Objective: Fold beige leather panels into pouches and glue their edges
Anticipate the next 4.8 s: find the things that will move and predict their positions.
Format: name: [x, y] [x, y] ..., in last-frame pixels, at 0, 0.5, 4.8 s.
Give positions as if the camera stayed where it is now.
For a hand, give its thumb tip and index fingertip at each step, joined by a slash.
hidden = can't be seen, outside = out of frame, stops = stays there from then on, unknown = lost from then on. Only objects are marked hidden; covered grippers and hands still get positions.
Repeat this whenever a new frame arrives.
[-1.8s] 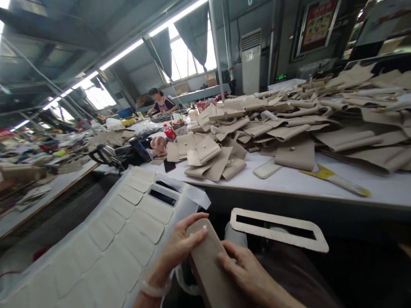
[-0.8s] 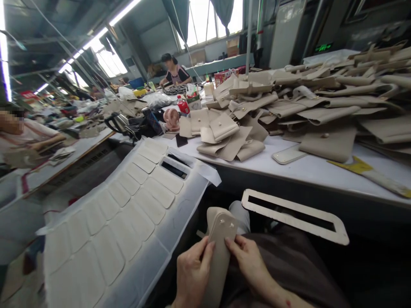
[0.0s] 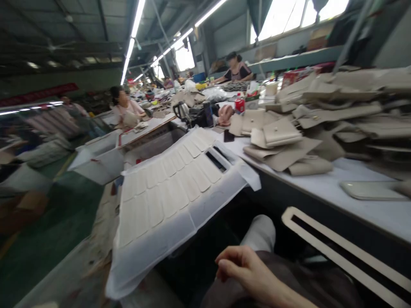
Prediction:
right hand: [221, 263]/[217, 269] [327, 202]/[319, 205] unknown

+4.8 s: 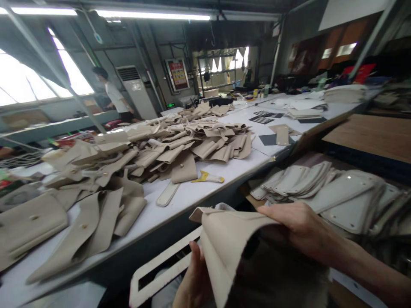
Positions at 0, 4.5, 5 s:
beige leather pouch body: [250, 257] [157, 264] hidden
left hand: [193, 248]/[226, 242] [108, 305]/[115, 307] outside

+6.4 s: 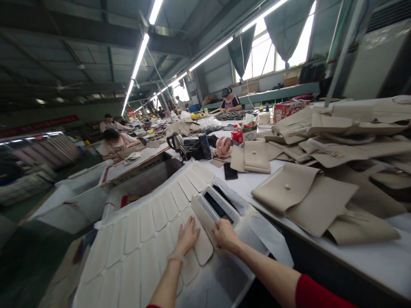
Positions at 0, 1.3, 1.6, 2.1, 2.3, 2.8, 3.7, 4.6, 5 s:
white oval base panel with divider: [207, 221] [287, 259] outside hidden hidden outside outside outside outside
left hand: [199, 230]/[196, 219] [240, 258]/[229, 236] unknown
right hand: [210, 225]/[214, 229] [376, 300]/[339, 306] unknown

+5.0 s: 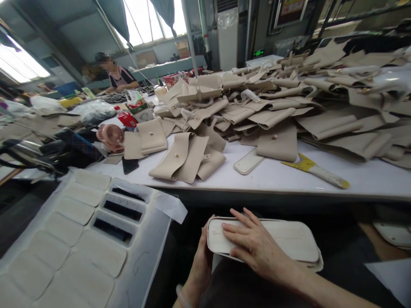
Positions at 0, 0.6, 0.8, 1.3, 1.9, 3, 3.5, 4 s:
beige leather pouch body: [263, 258] [262, 265] [262, 267] [263, 267] [265, 267] [224, 233] [227, 232] [239, 239]
white oval base panel with divider: [263, 239] [264, 240] [265, 240] [266, 240] [267, 241] [225, 229] [228, 233] [238, 237]
left hand: [203, 229]/[213, 219] [203, 228]/[214, 219] [204, 228]/[215, 219] [204, 229]/[215, 221] [210, 228]/[217, 218] [216, 231]/[218, 217] stops

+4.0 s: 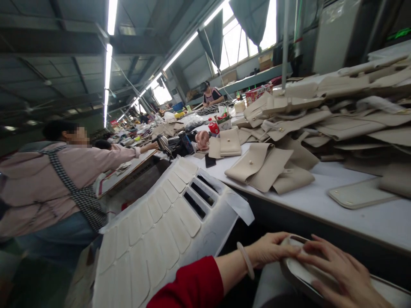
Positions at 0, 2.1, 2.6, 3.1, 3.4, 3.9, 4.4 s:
beige leather pouch body: [328, 287] outside outside [398, 307] [377, 299] outside outside
white oval base panel with divider: [334, 278] outside outside [395, 307] [384, 303] outside outside
left hand: [306, 253]/[305, 242] outside outside outside outside outside outside
right hand: [318, 275]/[303, 257] outside unknown

